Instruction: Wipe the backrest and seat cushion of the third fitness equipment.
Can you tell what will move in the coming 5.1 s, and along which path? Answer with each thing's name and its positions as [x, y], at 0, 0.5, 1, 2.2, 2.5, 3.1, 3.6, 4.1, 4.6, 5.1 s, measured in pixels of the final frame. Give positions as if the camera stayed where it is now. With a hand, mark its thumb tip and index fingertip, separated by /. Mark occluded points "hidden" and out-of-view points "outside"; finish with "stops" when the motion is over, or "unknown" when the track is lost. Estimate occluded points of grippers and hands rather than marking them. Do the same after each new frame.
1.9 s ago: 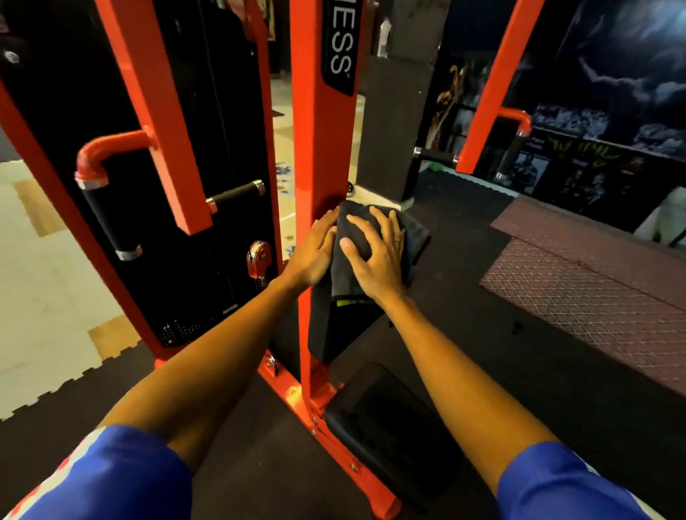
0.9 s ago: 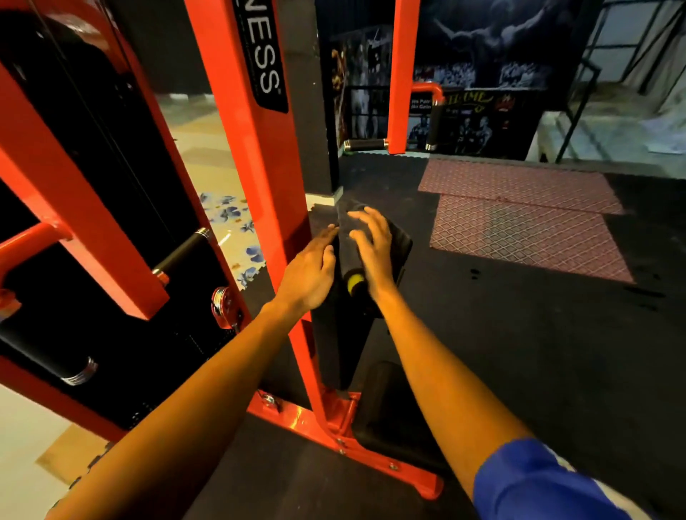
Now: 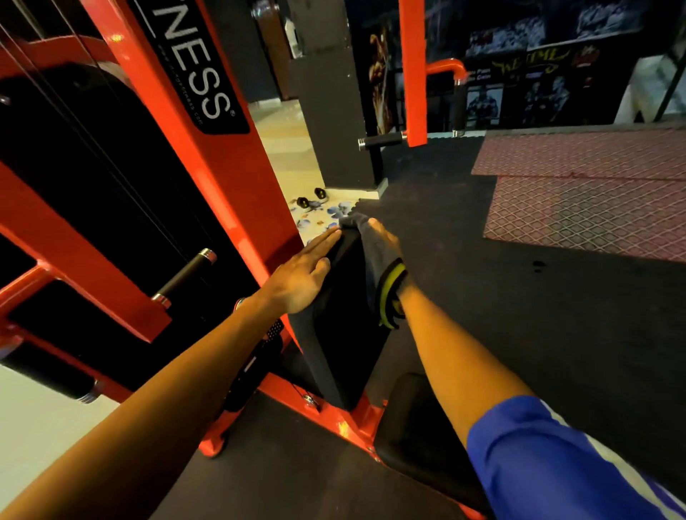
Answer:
gray and yellow cleaning cloth: [382, 268] [376, 294] [370, 310] [314, 351] [324, 364] [349, 363] [353, 341] [378, 316] [383, 289] [379, 300]
left hand: [326, 258]/[339, 231] [323, 265]/[340, 235] [326, 261]/[340, 233] [337, 262]/[345, 237] [333, 262]/[342, 234] [334, 261]/[344, 232] [331, 263]/[340, 232] [343, 261]/[348, 226] stops
right hand: [367, 233]/[359, 244] [380, 248]/[382, 243] [362, 272]/[384, 264] [331, 308]/[350, 296] [327, 346]/[354, 335] [343, 328]/[369, 317] [350, 317]/[375, 298] [362, 290]/[381, 270] [381, 251]/[380, 248] [367, 277]/[390, 268]

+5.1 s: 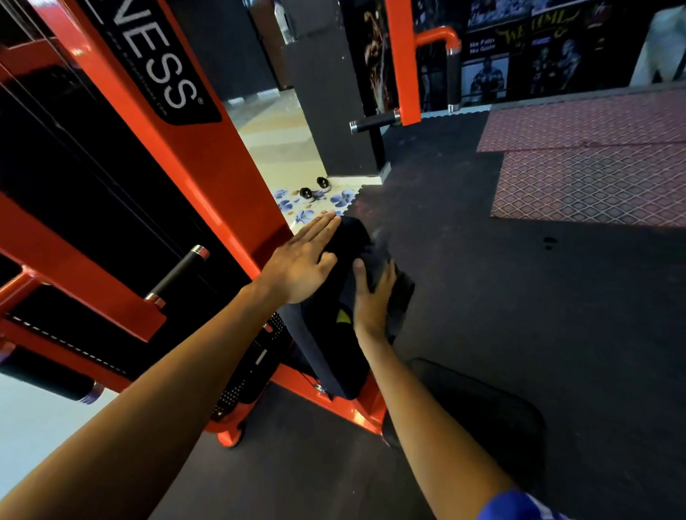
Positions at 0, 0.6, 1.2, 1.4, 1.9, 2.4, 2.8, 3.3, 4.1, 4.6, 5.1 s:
gray and yellow cleaning cloth: [374, 287] [359, 337] [349, 355] [344, 364] [349, 389] [346, 377] [364, 370] [370, 349] [376, 323] [391, 306] [391, 308]
left hand: [330, 251]/[337, 211] [324, 257]/[332, 222] [316, 277]/[317, 247] [316, 276]/[317, 250] [312, 276]/[320, 253] [315, 279]/[330, 264] [317, 282]/[330, 266] [318, 283]/[331, 266] [360, 298]/[369, 257] [365, 298]/[377, 258] [369, 296]/[380, 256]
right hand: [360, 264]/[384, 254] [343, 312]/[370, 297] [349, 339]/[364, 330] [349, 343]/[360, 331] [360, 380]/[370, 373] [342, 362]/[361, 356] [365, 334]/[377, 325] [369, 308]/[384, 300] [358, 297]/[382, 282] [380, 272]/[380, 268] [387, 277]/[388, 277]

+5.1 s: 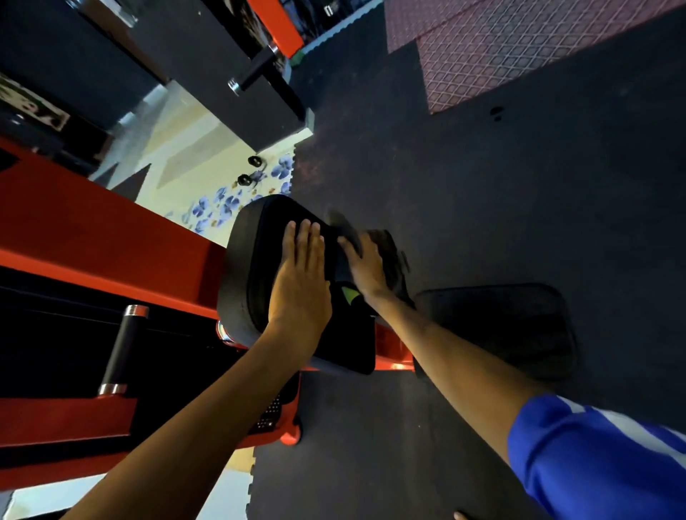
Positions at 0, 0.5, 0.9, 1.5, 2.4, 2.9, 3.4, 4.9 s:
gray and yellow cleaning cloth: [367, 266] [372, 277] [370, 297] [370, 331] [362, 354] [372, 328] [370, 317] [571, 338]
left hand: [333, 272]/[323, 224] [335, 275]/[326, 228] [333, 277]/[326, 231] [336, 286]/[328, 242] [346, 311]/[338, 268] [346, 312]/[338, 268] [355, 309]/[340, 263] [502, 335]/[493, 322]
right hand: [346, 238]/[348, 236] [349, 252]/[361, 247] [368, 274]/[379, 269] [360, 309]/[371, 303] [372, 326]/[369, 329] [357, 296]/[366, 289] [350, 289]/[355, 273] [558, 323]/[559, 296]

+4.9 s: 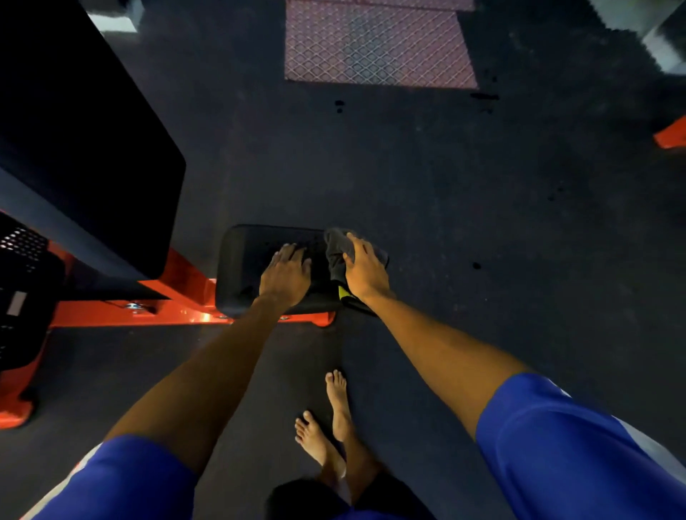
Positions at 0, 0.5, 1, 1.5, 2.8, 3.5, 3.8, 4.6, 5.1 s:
gray and yellow cleaning cloth: [354, 266] [346, 292] [348, 264] [343, 256] [347, 262] [339, 248] [339, 245] [319, 242] [310, 240]
left hand: [305, 259]/[300, 251] [312, 263]/[305, 246] [314, 262]/[306, 242] [312, 264]/[305, 242] [312, 262]/[304, 242] [311, 262]/[296, 242] [310, 262]/[296, 243] [310, 263]/[292, 245] [299, 266]/[279, 244]
right hand: [347, 252]/[353, 233] [326, 288]/[335, 265] [332, 263]/[341, 242] [333, 246]/[340, 229] [326, 255]/[326, 236] [316, 231]/[321, 220] [314, 250]/[313, 227] [290, 231]/[287, 224] [284, 229]/[284, 221]

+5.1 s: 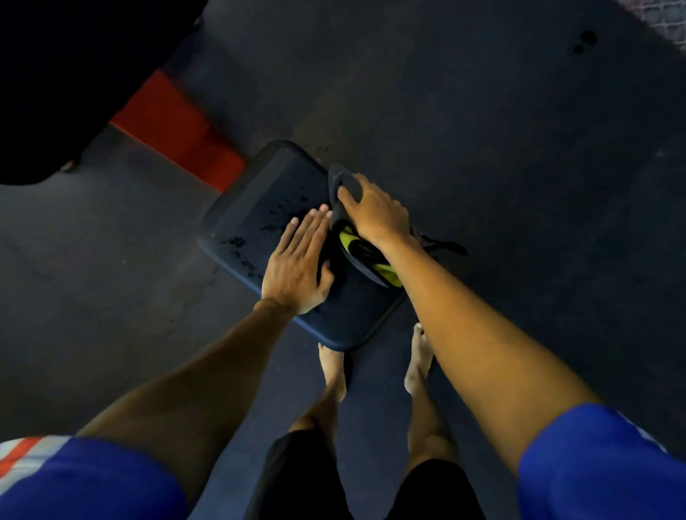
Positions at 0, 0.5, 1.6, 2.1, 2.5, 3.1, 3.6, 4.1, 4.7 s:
gray and yellow cleaning cloth: [367, 229] [354, 219] [356, 219] [359, 223] [322, 189] [314, 179] [316, 188] [282, 169] [292, 166]
left hand: [322, 258]/[317, 210] [301, 239]/[281, 203] [303, 234]/[280, 203] [301, 233]/[279, 204] [302, 238]/[278, 206] [295, 230]/[264, 203] [277, 228]/[245, 206] stops
right hand: [343, 193]/[356, 178] [323, 195]/[332, 163] [322, 206]/[323, 165] [334, 223]/[332, 183] [291, 177]/[297, 141] [280, 181]/[263, 144] [287, 199]/[262, 164] [238, 156]/[249, 146] [266, 186]/[255, 167]

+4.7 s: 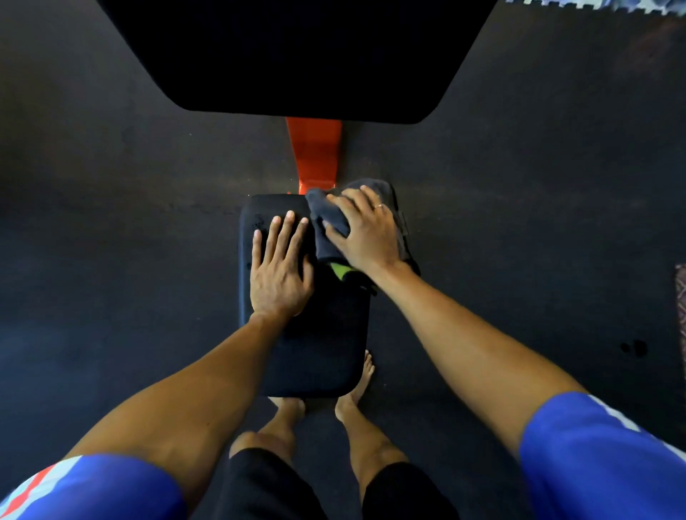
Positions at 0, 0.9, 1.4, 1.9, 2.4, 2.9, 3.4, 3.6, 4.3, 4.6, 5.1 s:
gray and yellow cleaning cloth: [358, 231] [355, 235] [339, 233] [337, 237] [315, 213] [311, 212] [305, 211] [320, 235] [324, 231] [278, 212] [271, 227]
left hand: [304, 258]/[298, 221] [280, 270]/[269, 237] [276, 282]/[261, 251] [276, 283]/[253, 256] [275, 282]/[250, 255] [277, 283]/[250, 256] [278, 283]/[250, 255] [278, 281]/[251, 257] [276, 282]/[248, 257] [274, 282]/[237, 264] [262, 300]/[229, 296]
right hand: [327, 225]/[336, 204] [320, 219]/[330, 188] [297, 227]/[296, 196] [302, 251]/[285, 215] [274, 194]/[288, 173] [269, 205]/[283, 181] [261, 210]/[271, 180] [291, 265]/[278, 227] [300, 260]/[275, 232] [240, 233]/[221, 207] [250, 263]/[222, 251]

